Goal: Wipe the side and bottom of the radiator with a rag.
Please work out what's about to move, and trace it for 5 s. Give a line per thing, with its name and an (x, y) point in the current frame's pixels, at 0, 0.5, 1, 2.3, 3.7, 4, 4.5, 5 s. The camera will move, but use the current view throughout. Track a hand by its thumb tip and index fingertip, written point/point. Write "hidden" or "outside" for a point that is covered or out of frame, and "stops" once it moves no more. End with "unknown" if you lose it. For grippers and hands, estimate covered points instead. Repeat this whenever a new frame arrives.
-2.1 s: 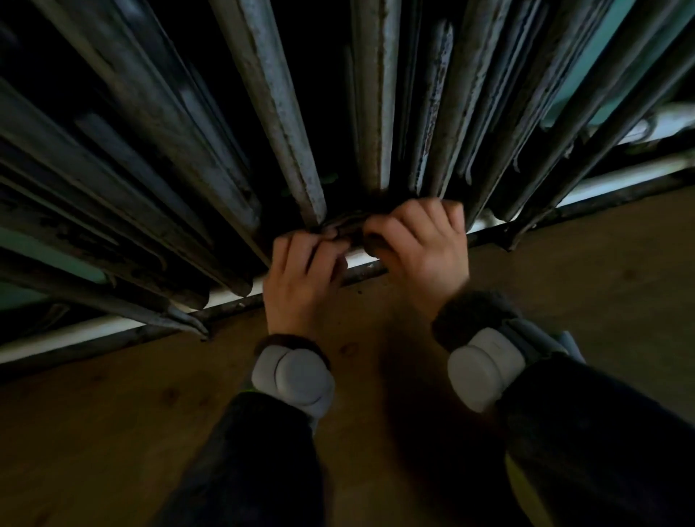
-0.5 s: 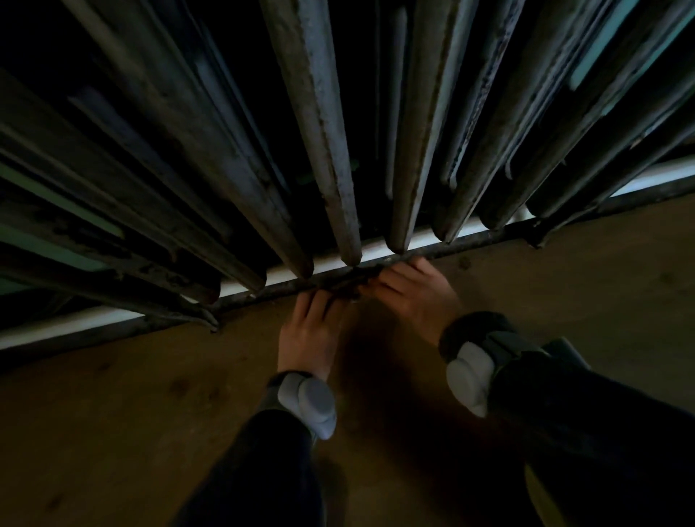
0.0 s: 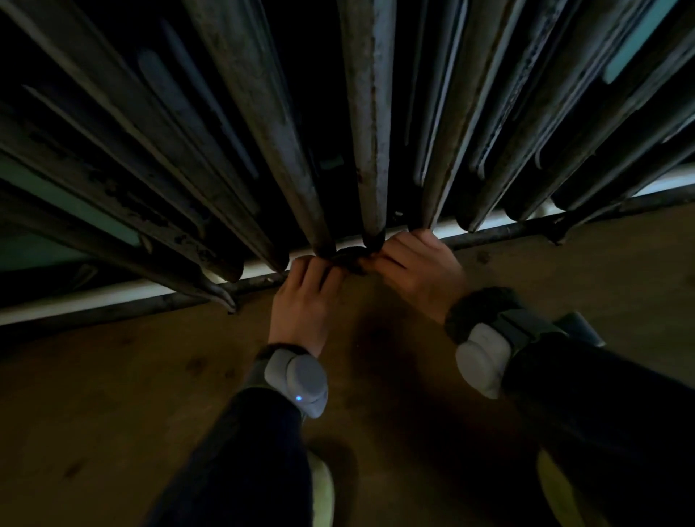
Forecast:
gray rag: (350, 259) (336, 186) (343, 239) (334, 139) hidden hidden hidden hidden
left hand: (336, 277)/(339, 269) (307, 196)/(317, 199) (322, 256)/(329, 252) (288, 170)/(288, 139) unknown
right hand: (378, 248)/(368, 252) (378, 187)/(364, 172) (384, 237)/(365, 229) (376, 146)/(361, 100) unknown

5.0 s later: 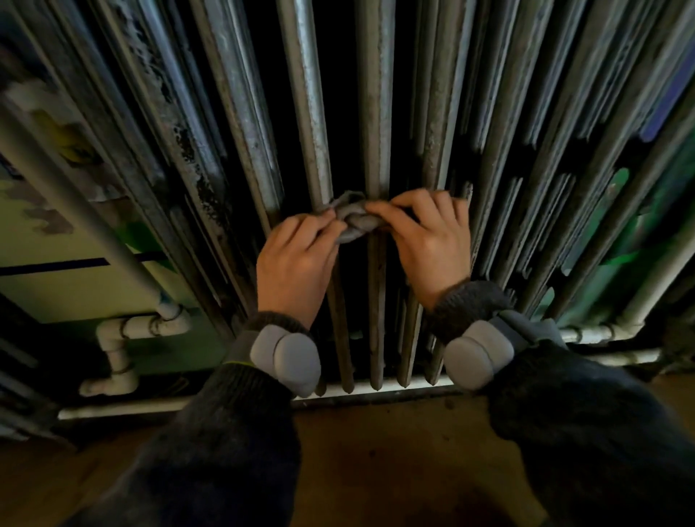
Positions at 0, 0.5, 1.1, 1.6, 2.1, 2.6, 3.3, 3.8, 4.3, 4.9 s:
gray rag: (355, 216) (355, 191) (344, 130) (352, 216) outside (350, 127) outside outside outside (339, 58)
left hand: (331, 236)/(335, 219) (323, 201)/(326, 182) (339, 152)/(315, 112) (333, 226)/(331, 212) (292, 0)/outside (308, 150)/(322, 112) (320, 38)/(314, 34) outside outside (292, 145)/(312, 97)
right hand: (392, 215)/(375, 193) (392, 192)/(381, 164) (390, 131)/(377, 97) (393, 214)/(369, 189) outside (387, 125)/(366, 93) outside outside outside (361, 15)/(358, 40)

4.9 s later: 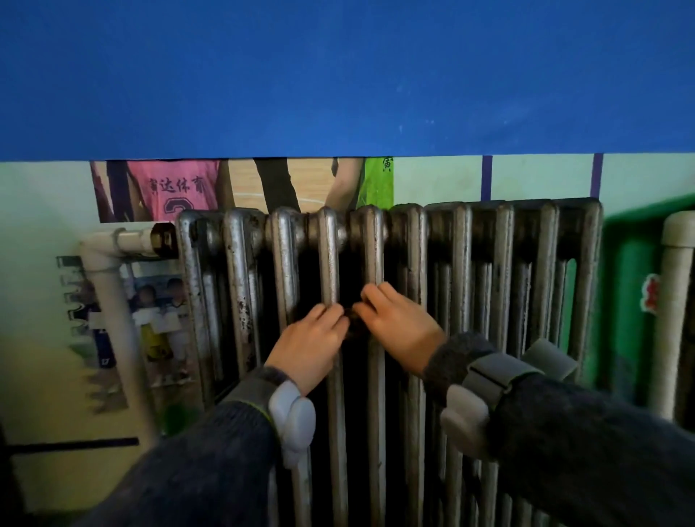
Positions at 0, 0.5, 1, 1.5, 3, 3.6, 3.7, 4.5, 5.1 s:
gray rag: (354, 324) (328, 286) (298, 205) (301, 207) (309, 285) (310, 282) (310, 295) (311, 232) (319, 342)
left hand: (321, 367)/(337, 342) (306, 302)/(309, 286) (271, 195)/(291, 181) (295, 198)/(304, 201) (293, 283)/(299, 268) (294, 285)/(299, 278) (295, 297)/(301, 290) (280, 238)/(289, 220) (310, 332)/(314, 314)
right hand: (367, 312)/(365, 314) (362, 291)/(355, 282) (317, 195)/(313, 189) (295, 204)/(299, 204) (320, 279)/(314, 270) (320, 284)/(319, 276) (320, 296)/(321, 289) (322, 231)/(320, 209) (335, 334)/(328, 320)

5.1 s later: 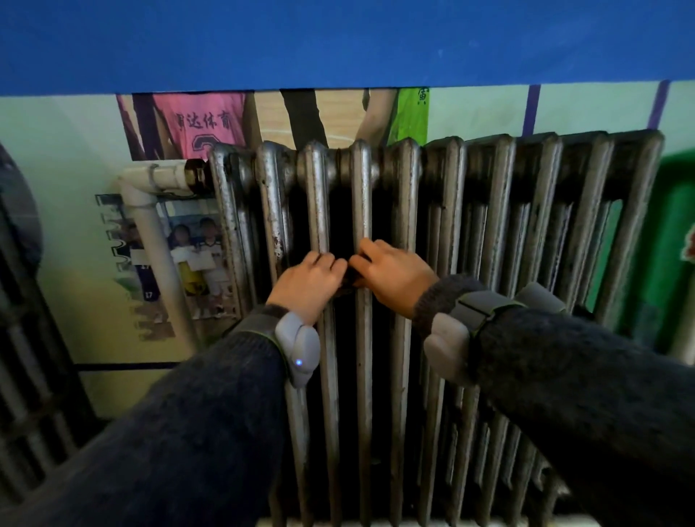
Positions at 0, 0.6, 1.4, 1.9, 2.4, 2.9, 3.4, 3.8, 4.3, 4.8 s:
gray rag: (349, 278) (342, 226) (338, 229) (342, 288) (342, 305) (340, 306) (341, 342) (338, 323) (343, 350) (344, 359)
left hand: (340, 268)/(343, 252) (317, 239)/(321, 226) (325, 230)/(319, 219) (332, 291)/(331, 290) (332, 306)/(328, 296) (330, 307)/(325, 305) (331, 333)/(327, 324) (322, 318)/(312, 310) (332, 344)/(324, 336) (334, 356)/(321, 355)
right hand: (364, 271)/(357, 258) (361, 229)/(352, 217) (359, 237)/(350, 218) (357, 288)/(353, 278) (356, 296)/(355, 280) (357, 298)/(362, 287) (358, 335)/(361, 324) (346, 314)/(361, 305) (351, 348)/(361, 341) (351, 359)/(364, 354)

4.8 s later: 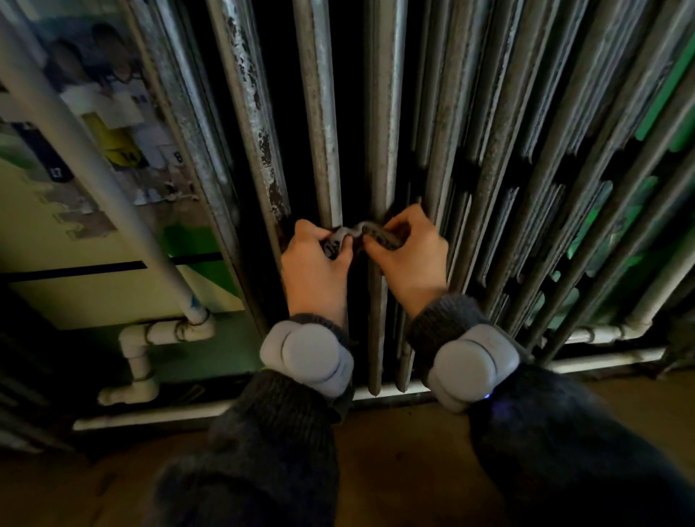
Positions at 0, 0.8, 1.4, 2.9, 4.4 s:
gray rag: (356, 236) (359, 260) (357, 248) (360, 259) (356, 282)
left hand: (343, 233)/(326, 233) (350, 259)/(334, 265) (336, 243)/(324, 244) (337, 259)/(324, 258) (335, 287)/(322, 285)
right hand: (365, 236)/(383, 228) (369, 263)/(383, 264) (374, 243)/(382, 234) (386, 257)/(385, 246) (380, 286)/(381, 279)

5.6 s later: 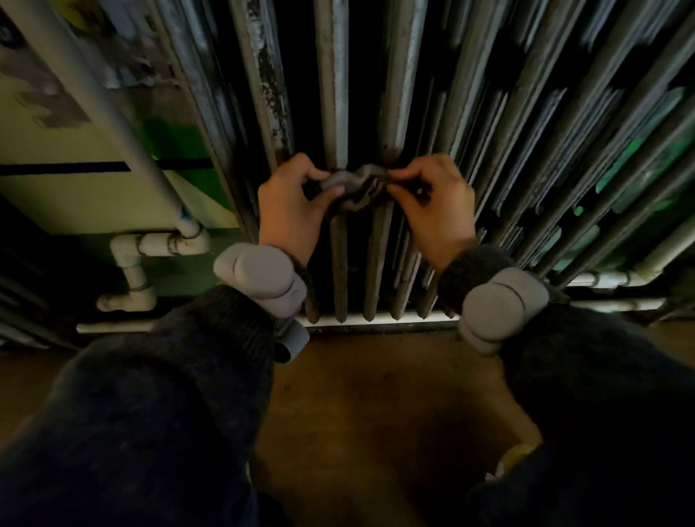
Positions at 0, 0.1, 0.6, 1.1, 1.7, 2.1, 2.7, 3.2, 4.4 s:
gray rag: (359, 186) (361, 206) (357, 264) (362, 212) (357, 277) (358, 278) (357, 274) (355, 306) (354, 320)
left hand: (335, 183)/(320, 181) (338, 208)/(325, 206) (339, 253)/(329, 248) (338, 212)/(324, 210) (342, 274)/(330, 271) (340, 273)/(332, 272) (343, 278)/(337, 275) (342, 309)/(336, 309) (334, 325)/(335, 323)
right hand: (395, 185)/(393, 176) (391, 211)/(390, 205) (381, 259)/(378, 254) (392, 216)/(391, 210) (379, 277)/(379, 274) (376, 274)/(376, 269) (383, 283)/(380, 276) (381, 311)/(377, 308) (379, 324)/(375, 322)

